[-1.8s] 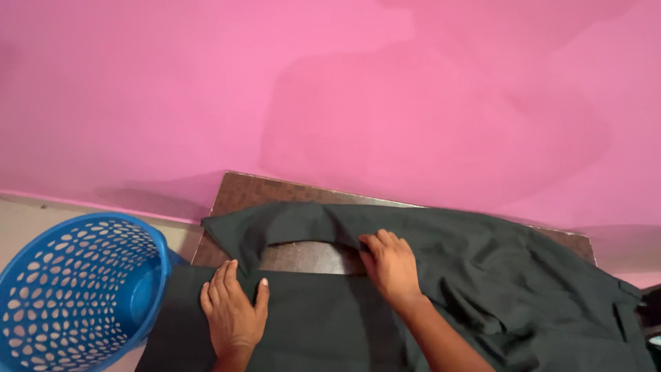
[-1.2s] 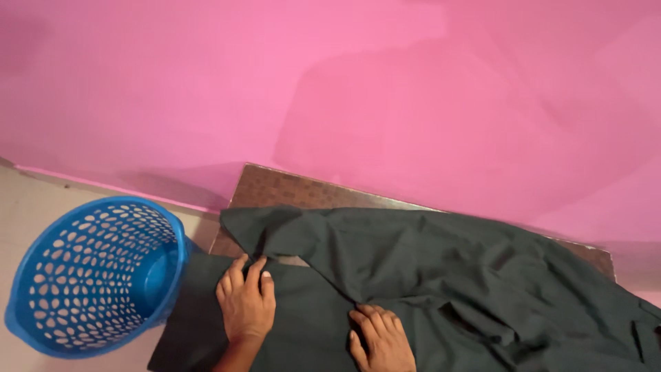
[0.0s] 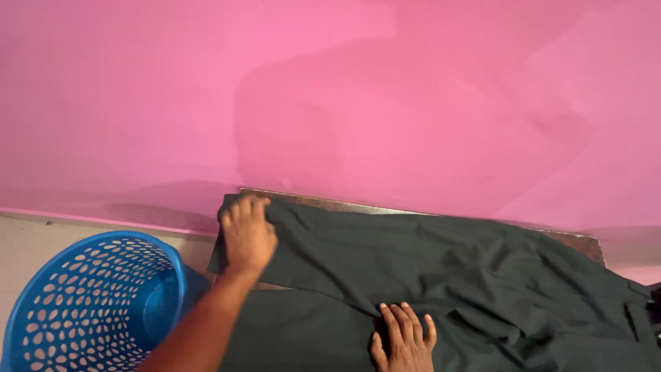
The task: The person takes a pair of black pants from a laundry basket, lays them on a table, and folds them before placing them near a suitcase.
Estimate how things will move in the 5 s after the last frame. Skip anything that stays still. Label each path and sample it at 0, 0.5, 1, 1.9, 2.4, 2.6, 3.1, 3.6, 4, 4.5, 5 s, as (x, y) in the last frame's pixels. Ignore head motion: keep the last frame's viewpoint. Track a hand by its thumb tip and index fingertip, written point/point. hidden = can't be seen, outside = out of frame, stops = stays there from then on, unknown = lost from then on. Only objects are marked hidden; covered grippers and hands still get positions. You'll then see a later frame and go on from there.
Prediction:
black pants: (434, 308) (424, 321) (429, 327) (426, 336) (436, 317) (446, 309) (466, 307) (480, 304) (482, 306) (485, 301) (482, 310)
left hand: (268, 223)/(264, 199) (293, 265)/(262, 232) (365, 316)/(354, 274) (446, 338)/(437, 304) (596, 369)/(594, 328) (604, 364)/(594, 327) (597, 360)/(590, 323) (599, 358)/(592, 323) (623, 355)/(613, 298) (615, 351)/(605, 297) (617, 347)/(596, 299)
right hand: (376, 334)/(386, 306) (419, 298)/(431, 281) (469, 313)/(485, 295) (580, 366)/(578, 341) (617, 347)/(638, 333) (613, 345)/(624, 330) (632, 359)/(638, 350) outside/(642, 345) outside/(637, 342) (623, 366)/(636, 339) (620, 324)/(615, 313)

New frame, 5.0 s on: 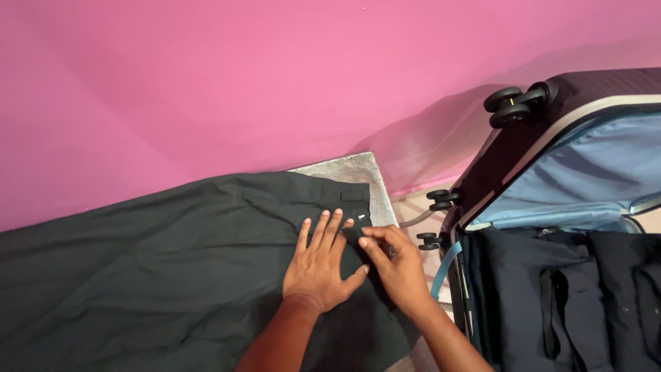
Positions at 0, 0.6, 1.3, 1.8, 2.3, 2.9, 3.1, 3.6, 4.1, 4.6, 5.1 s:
black pants: (165, 300) (169, 304) (168, 305) (170, 305) (168, 306) (163, 310) (155, 322) (165, 330) (163, 322) (150, 308) (139, 320)
left hand: (364, 270)/(345, 222) (362, 267)/(340, 217) (361, 267)/(342, 221) (362, 267)/(344, 222) (361, 269)/(343, 223) (368, 269)/(346, 212) (368, 268)/(346, 215) (165, 321)/(127, 310) (174, 307)/(154, 276) (154, 295)/(141, 258) (109, 241)/(89, 210)
right hand: (364, 243)/(365, 231) (361, 217)/(362, 210) (361, 216)/(367, 212) (366, 229)/(370, 225) (374, 229)/(380, 217) (375, 294)/(387, 258) (374, 290)/(386, 254) (313, 306)/(335, 265) (275, 328)/(301, 286) (277, 337)/(301, 295) (305, 260)/(308, 239)

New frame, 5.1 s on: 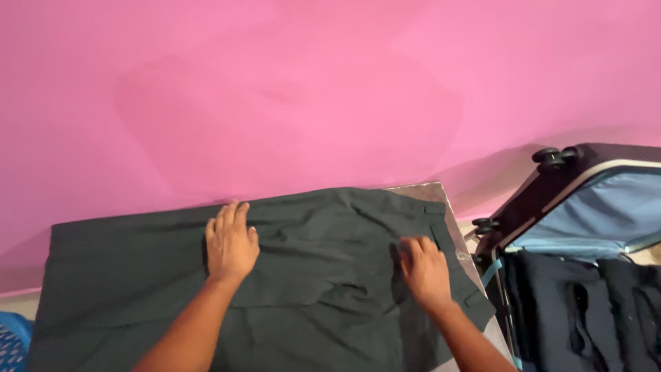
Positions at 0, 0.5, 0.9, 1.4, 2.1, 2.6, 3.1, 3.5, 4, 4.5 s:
black pants: (274, 295) (270, 292) (274, 279) (279, 277) (282, 307) (289, 308) (286, 298) (290, 296) (312, 289) (313, 288)
left hand: (253, 229)/(244, 203) (234, 238)/(227, 221) (217, 199)/(208, 190) (216, 204)/(207, 196) (271, 350)/(263, 340) (286, 319)/(264, 285) (256, 287)/(245, 271) (198, 309)/(167, 302) (235, 308)/(220, 286) (119, 337)/(87, 318)
right hand: (402, 256)/(404, 240) (393, 219)/(390, 183) (419, 194)/(409, 184) (435, 193)/(431, 180) (470, 276)/(463, 265) (443, 298)/(427, 272) (410, 283)/(407, 260) (294, 321)/(296, 288) (340, 303)/(340, 272) (254, 304)/(255, 279)

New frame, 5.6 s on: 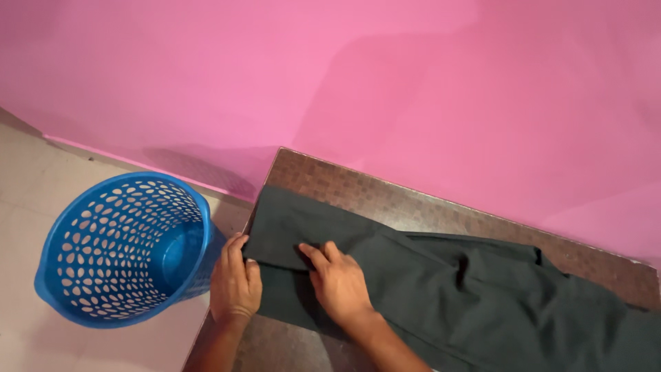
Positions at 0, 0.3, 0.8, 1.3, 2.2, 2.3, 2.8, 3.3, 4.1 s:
black pants: (449, 300) (454, 306) (447, 299) (434, 295) (431, 298) (432, 298) (434, 297) (428, 300) (437, 292)
left hand: (250, 259)/(243, 235) (256, 257)/(247, 245) (255, 258)/(244, 251) (266, 212)/(251, 209) (250, 197)/(243, 192) (251, 200)/(244, 196) (313, 246)/(304, 215) (340, 253)/(329, 219) (358, 260)/(337, 216)
right hand: (313, 270)/(303, 243) (314, 289)/(311, 268) (310, 289)/(309, 275) (292, 291)/(293, 282) (301, 317)/(301, 308) (301, 318)/(299, 308) (318, 311)/(319, 297) (387, 298)/(395, 283) (371, 241)/(373, 240)

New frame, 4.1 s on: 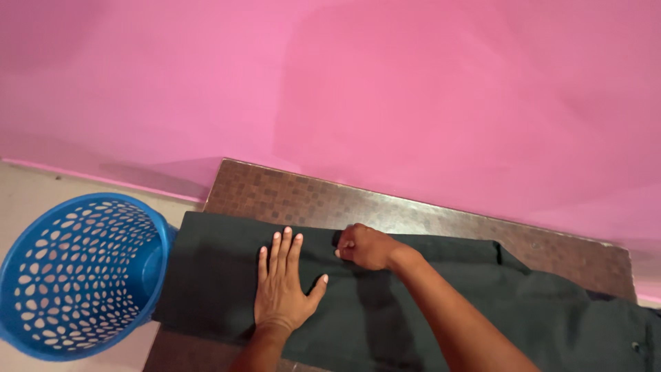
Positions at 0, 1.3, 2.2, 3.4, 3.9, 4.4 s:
left hand: (323, 277)/(294, 233) (322, 278)/(298, 235) (421, 308)/(419, 263) (421, 309)/(417, 263) (417, 308)/(415, 259) (417, 308)/(415, 257)
right hand: (340, 254)/(344, 251) (403, 248)/(416, 241) (461, 268)/(468, 258) (511, 237)/(507, 224) (522, 241)/(537, 228) (474, 310)/(518, 290)

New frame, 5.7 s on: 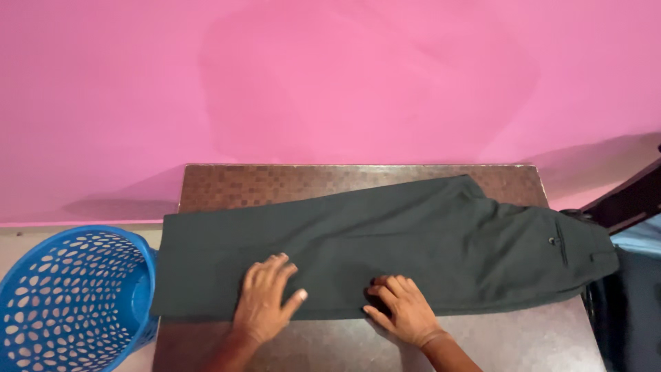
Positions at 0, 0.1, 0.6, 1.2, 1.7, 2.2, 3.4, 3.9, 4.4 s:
black pants: (382, 253) (379, 252) (369, 253) (372, 250) (373, 230) (376, 228) (373, 231) (370, 237) (370, 242)
left hand: (301, 292)/(291, 264) (302, 309)/(300, 289) (302, 305)/(299, 303) (293, 271)/(278, 235) (298, 248)/(294, 224) (309, 280)/(305, 280) (166, 265)/(151, 264) (285, 258)/(268, 225) (319, 250)/(307, 215)
right hand: (370, 307)/(373, 292) (370, 310)/(370, 297) (373, 309)/(373, 301) (365, 273)/(377, 243) (362, 254)/(375, 226) (378, 287)/(380, 280) (265, 288)/(268, 281) (336, 266)/(358, 236) (339, 260)/(357, 232)

